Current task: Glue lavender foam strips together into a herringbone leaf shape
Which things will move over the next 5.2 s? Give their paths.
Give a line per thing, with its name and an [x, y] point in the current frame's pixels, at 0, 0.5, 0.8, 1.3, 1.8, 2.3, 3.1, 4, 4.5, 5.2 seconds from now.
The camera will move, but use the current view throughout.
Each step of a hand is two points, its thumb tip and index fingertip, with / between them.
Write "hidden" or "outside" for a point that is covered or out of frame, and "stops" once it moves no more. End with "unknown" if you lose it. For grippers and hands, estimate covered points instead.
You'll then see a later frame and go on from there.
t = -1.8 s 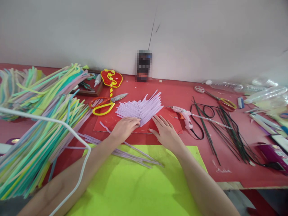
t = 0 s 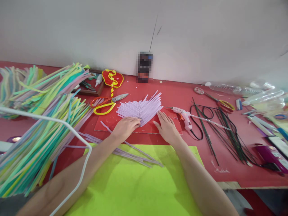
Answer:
left hand: [139, 125]/[141, 125] [139, 125]/[141, 125] [139, 126]/[140, 125] [139, 125]/[141, 125] [139, 125]/[141, 124] [135, 122]/[138, 122] [136, 129]/[141, 120] [137, 131]/[141, 122] [138, 138]/[141, 127] [138, 137]/[139, 126]
right hand: [155, 122]/[157, 112] [155, 121]/[159, 108] [155, 120]/[159, 109] [149, 125]/[144, 122] [147, 128]/[141, 124] [151, 122]/[149, 123] [148, 123]/[142, 115] [150, 125]/[142, 117] [151, 129]/[142, 120] [149, 128]/[141, 121]

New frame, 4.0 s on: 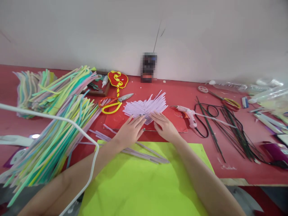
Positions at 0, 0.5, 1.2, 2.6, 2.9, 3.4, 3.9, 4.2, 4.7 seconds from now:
pink hot glue gun: [189, 113] [189, 113] [189, 113] [188, 113] [191, 107] [177, 99] [165, 103] [160, 105] [155, 109]
left hand: [143, 129]/[147, 120] [144, 135]/[147, 125] [144, 134]/[146, 124] [136, 122]/[140, 118] [135, 120]/[138, 119] [126, 115]/[131, 112] [137, 125]/[142, 122] [138, 127]/[143, 122] [136, 124]/[140, 120]
right hand: [156, 123]/[148, 115] [157, 127]/[148, 118] [155, 126]/[147, 119] [189, 115]/[191, 118] [192, 113]/[193, 112] [170, 106]/[177, 111] [161, 110]/[168, 109] [157, 113]/[163, 110] [153, 114]/[158, 111]

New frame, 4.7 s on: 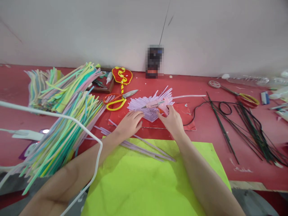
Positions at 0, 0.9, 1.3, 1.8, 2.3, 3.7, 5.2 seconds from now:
pink hot glue gun: [161, 105] [155, 105] [149, 106] [149, 106] [149, 106] [152, 108] [156, 108]
left hand: [140, 121]/[145, 116] [125, 110]/[128, 112] [124, 111]/[128, 112] [127, 113]/[129, 112] [127, 113]/[128, 113] [127, 113]/[128, 113] [129, 114]/[129, 114]
right hand: [158, 111]/[164, 108] [153, 113]/[158, 107] [149, 114]/[152, 109] [149, 115]/[152, 110] [149, 115]/[152, 110] [153, 116]/[155, 111] [157, 117]/[159, 112]

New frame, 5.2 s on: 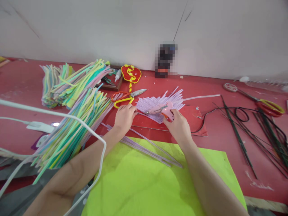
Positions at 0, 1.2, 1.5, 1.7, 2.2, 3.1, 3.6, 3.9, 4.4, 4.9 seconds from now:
pink hot glue gun: [165, 109] [169, 110] [170, 111] [171, 111] [172, 112] [176, 112] [178, 112] [179, 112] [184, 111] [192, 112]
right hand: [165, 118]/[168, 113] [170, 119]/[172, 115] [171, 120]/[173, 115] [173, 120]/[174, 115] [175, 121]/[175, 116] [179, 122]/[179, 116] [181, 123]/[181, 117] [183, 123]/[183, 119] [185, 122]/[187, 119] [187, 112]/[194, 110]

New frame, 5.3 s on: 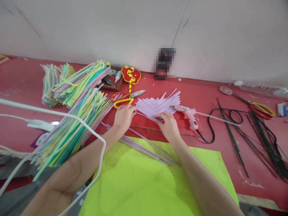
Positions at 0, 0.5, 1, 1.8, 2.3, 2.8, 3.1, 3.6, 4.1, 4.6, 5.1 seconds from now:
left hand: [135, 113]/[135, 113] [135, 112]/[135, 113] [135, 112]/[136, 112] [136, 111]/[137, 109] [135, 108]/[137, 105] [152, 136]/[157, 124] [151, 135]/[157, 124] [152, 135]/[157, 123] [153, 134]/[158, 122] [151, 132]/[154, 117] unknown
right hand: [155, 118]/[154, 119] [155, 119]/[154, 121] [155, 120]/[154, 121] [155, 119]/[153, 116] [158, 116]/[157, 114] [167, 117]/[165, 117] [164, 119]/[161, 118] [163, 119]/[160, 118] [163, 118]/[159, 118] [158, 117]/[154, 117] [159, 117]/[156, 117]

